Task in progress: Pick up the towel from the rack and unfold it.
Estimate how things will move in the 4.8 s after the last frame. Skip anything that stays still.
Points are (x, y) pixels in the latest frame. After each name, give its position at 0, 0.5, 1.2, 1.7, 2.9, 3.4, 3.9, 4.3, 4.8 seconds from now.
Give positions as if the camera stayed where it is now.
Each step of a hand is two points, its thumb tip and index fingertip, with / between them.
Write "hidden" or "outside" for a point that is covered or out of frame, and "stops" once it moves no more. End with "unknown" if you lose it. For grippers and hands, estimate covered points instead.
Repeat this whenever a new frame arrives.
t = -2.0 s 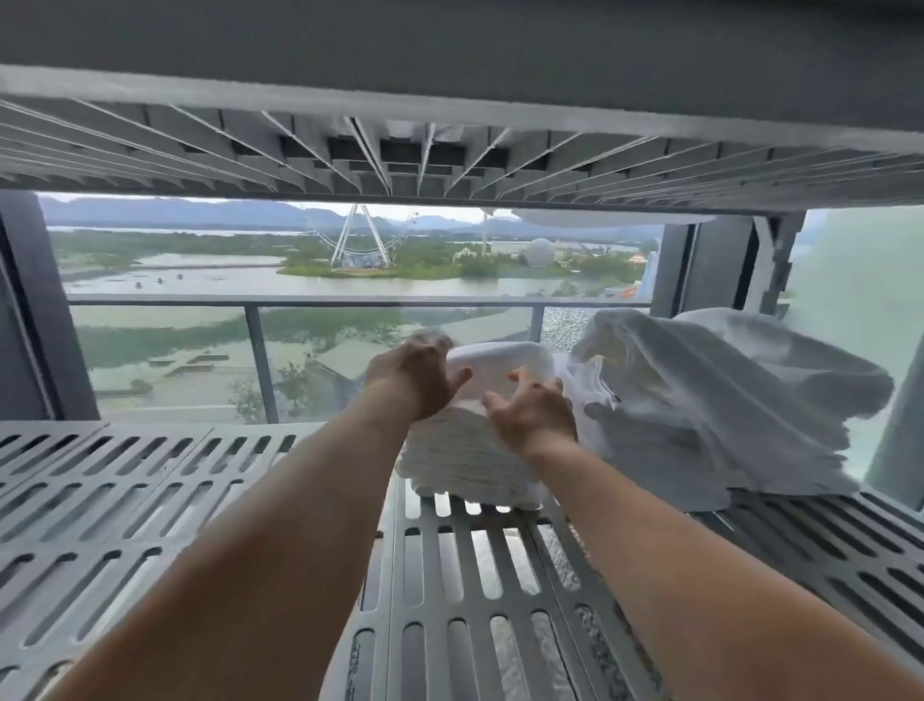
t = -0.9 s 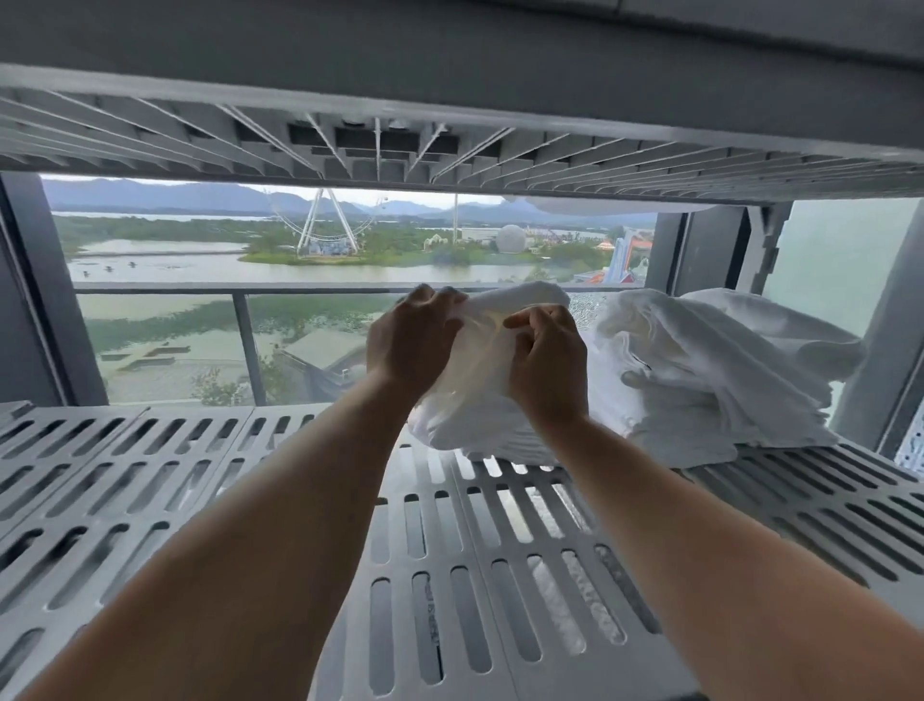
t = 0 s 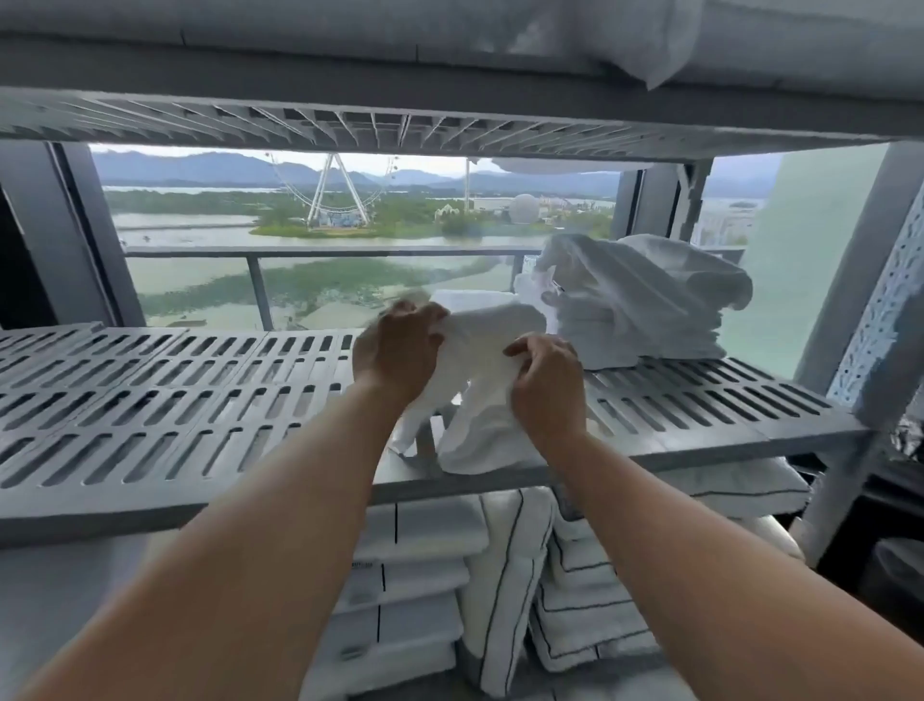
white towel: (474, 376) (490, 413) (400, 413) stops
white towel with label: (614, 286) (614, 286) (614, 286) (611, 275) (641, 337) (643, 386) (648, 405) (652, 427) (652, 427)
crumpled white towel: (700, 272) (700, 272) (700, 272) (700, 272) (700, 272) (700, 272) (700, 272) (700, 272) (677, 260)
left hand: (436, 328)/(446, 312) (503, 367)/(466, 397) (588, 286)/(565, 277) (574, 275)/(558, 280) (626, 313)/(641, 308) (632, 361)/(631, 341) (701, 324)/(686, 325) (684, 265)/(665, 263) (656, 277)/(640, 268)
right hand: (540, 368)/(512, 351) (563, 390)/(547, 386) (628, 309)/(640, 299) (617, 295)/(634, 285) (689, 318)/(695, 320) (740, 360)/(744, 360) (761, 348)/(750, 372) (734, 300)/(737, 306) (708, 263)/(720, 256)

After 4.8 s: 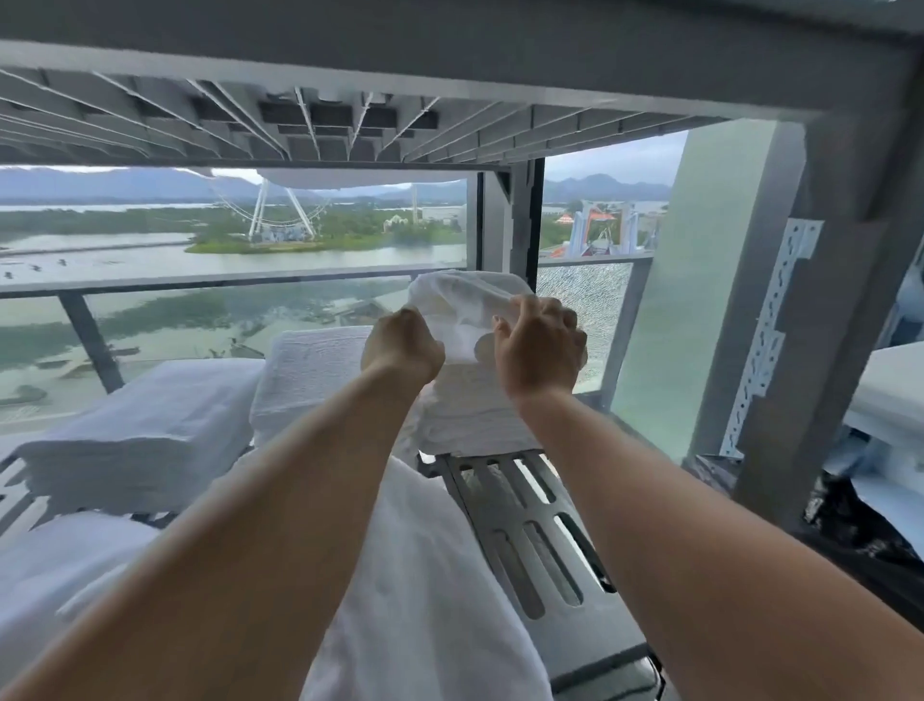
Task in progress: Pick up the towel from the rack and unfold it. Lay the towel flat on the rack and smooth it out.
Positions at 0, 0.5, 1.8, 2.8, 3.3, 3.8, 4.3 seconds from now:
white towel: (65, 578) (65, 578) (65, 578) (150, 590) (120, 566) outside outside
crumpled white towel: (469, 311) (480, 320) (525, 499) (538, 493) (538, 493) hidden hidden
left hand: (433, 341)/(416, 327) (425, 335)/(438, 314) (441, 500)/(477, 482) outside outside outside outside
right hand: (501, 318)/(523, 306) (516, 315)/(519, 320) (613, 496)/(607, 489) outside outside outside outside

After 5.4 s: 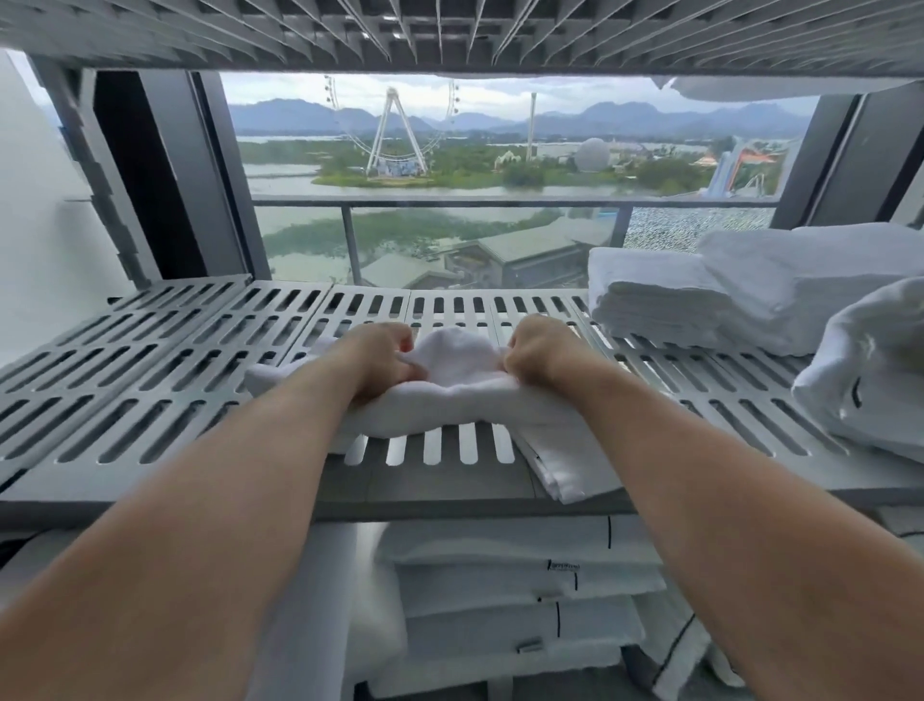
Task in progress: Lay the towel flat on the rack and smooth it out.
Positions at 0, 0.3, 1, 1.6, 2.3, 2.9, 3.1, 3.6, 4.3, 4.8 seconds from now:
white towel: (452, 383) (458, 293) (455, 334) (443, 356) (468, 376) (464, 383) (471, 378) (473, 372) (451, 386) (469, 367)
left hand: (424, 371)/(410, 358) (419, 265)/(400, 253) (437, 332)/(434, 307) (395, 379)/(393, 359) (411, 369)/(398, 347) (418, 331)/(417, 325) (418, 293)/(415, 294) (413, 249)/(397, 249) (429, 314)/(413, 302) (437, 306)/(431, 318)
right hand: (517, 359)/(524, 372) (529, 256)/(525, 251) (503, 341)/(470, 293) (489, 394)/(498, 378) (547, 361)/(550, 368) (490, 323)/(496, 310) (493, 304)/(509, 294) (520, 258)/(525, 263) (479, 301)/(478, 303) (514, 323)/(510, 323)

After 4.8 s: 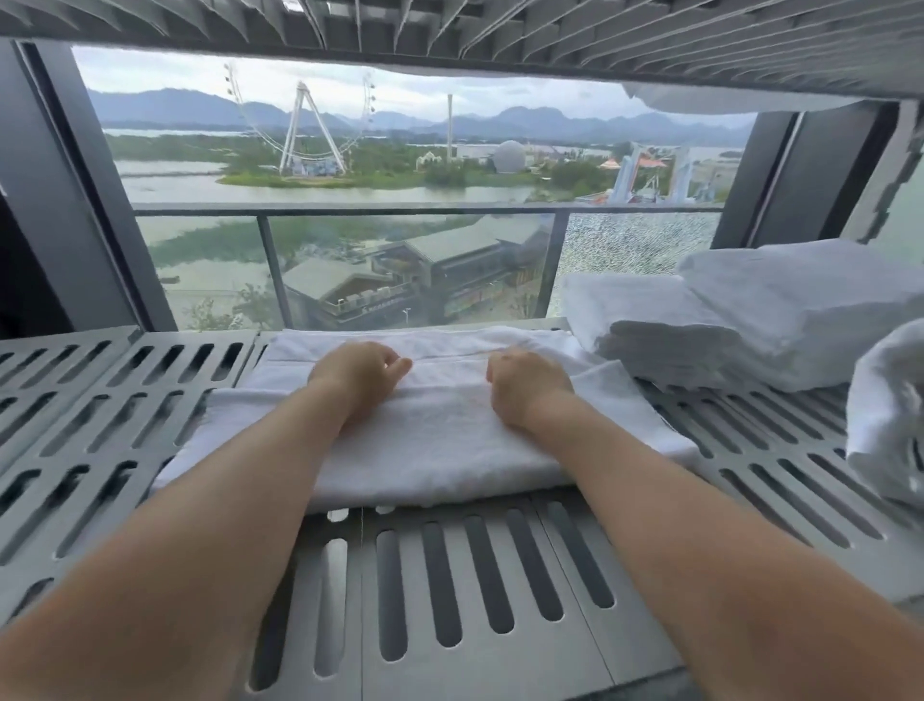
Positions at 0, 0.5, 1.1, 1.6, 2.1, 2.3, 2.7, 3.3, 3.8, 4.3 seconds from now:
white towel: (440, 419) (452, 412) (457, 471) (437, 483) stops
left hand: (405, 360)/(396, 373) (387, 395)/(389, 391) (404, 619)/(395, 594) (404, 618)/(371, 628) (414, 446)/(400, 422) (407, 433)/(392, 399) (364, 409)/(344, 386) (443, 383)/(412, 355) (432, 364)/(423, 360) (406, 410)/(399, 406)
right hand: (505, 378)/(496, 375) (553, 409)/(545, 385) (661, 606)/(647, 577) (681, 609)/(684, 635) (522, 454)/(527, 424) (497, 450)/(511, 410) (472, 411)/(484, 402) (471, 366)/(481, 345) (473, 355)/(504, 337) (446, 415)/(469, 421)

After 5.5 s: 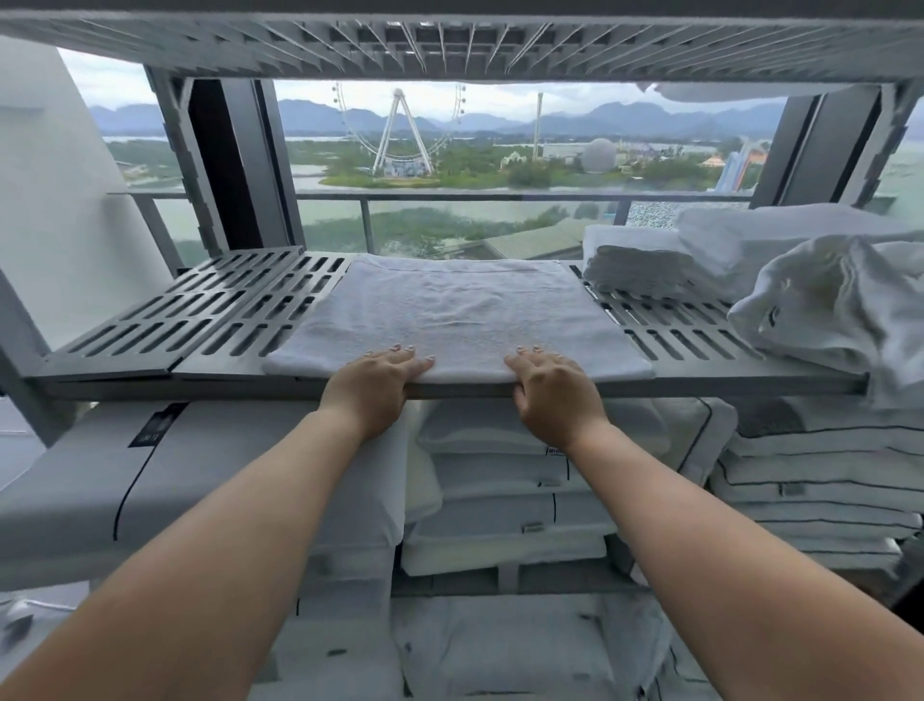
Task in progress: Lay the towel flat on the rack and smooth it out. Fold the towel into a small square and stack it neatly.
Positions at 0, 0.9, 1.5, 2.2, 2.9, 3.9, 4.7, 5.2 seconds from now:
white towel: (455, 318) (463, 305) (468, 298) (460, 308) (464, 302) (463, 309) (463, 309) (461, 330)
left hand: (401, 376)/(429, 350) (385, 303)/(397, 291) (409, 252)/(412, 253) (419, 281)/(413, 288) (438, 293)/(429, 293) (446, 301)/(435, 288) (438, 262)/(425, 255) (434, 260)/(426, 262)
right hand: (518, 386)/(510, 357) (545, 314)/(536, 306) (524, 255)/(516, 255) (496, 283)/(508, 291) (490, 283)/(496, 288) (506, 290)/(519, 288) (509, 264)/(504, 264) (515, 271)/(514, 267)

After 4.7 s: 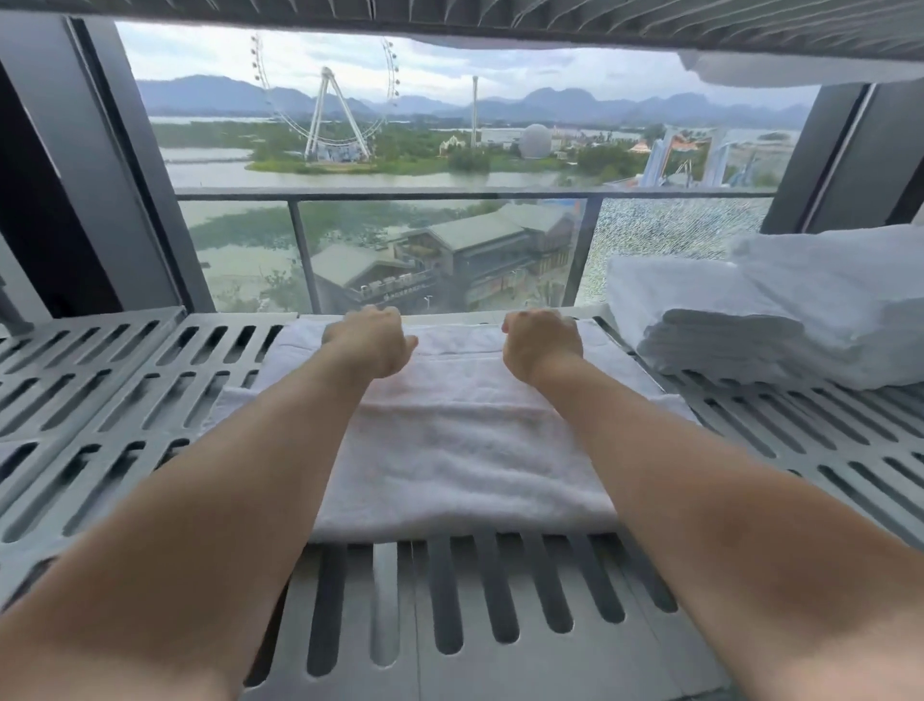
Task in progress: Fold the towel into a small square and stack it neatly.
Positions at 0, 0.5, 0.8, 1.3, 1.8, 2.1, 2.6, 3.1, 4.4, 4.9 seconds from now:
white towel: (450, 419) (450, 432) (451, 427) (452, 413) (468, 454) (470, 456) (471, 453) (471, 453) (471, 453) (467, 460)
left hand: (410, 336)/(387, 320) (401, 324)/(388, 324) (397, 307)/(384, 310) (382, 323)/(360, 327) (377, 434)/(343, 411) (353, 493)/(333, 493) (417, 444)/(366, 469) (480, 440)/(446, 390) (646, 444)/(598, 388) (644, 441)/(599, 386)
right hand: (524, 337)/(512, 332) (524, 335)/(517, 323) (524, 324)/(520, 313) (564, 342)/(567, 333) (616, 433)/(613, 411) (638, 497)/(622, 480) (553, 453)/(552, 444) (551, 425)/(561, 388) (702, 391)/(703, 404) (695, 376)/(699, 401)

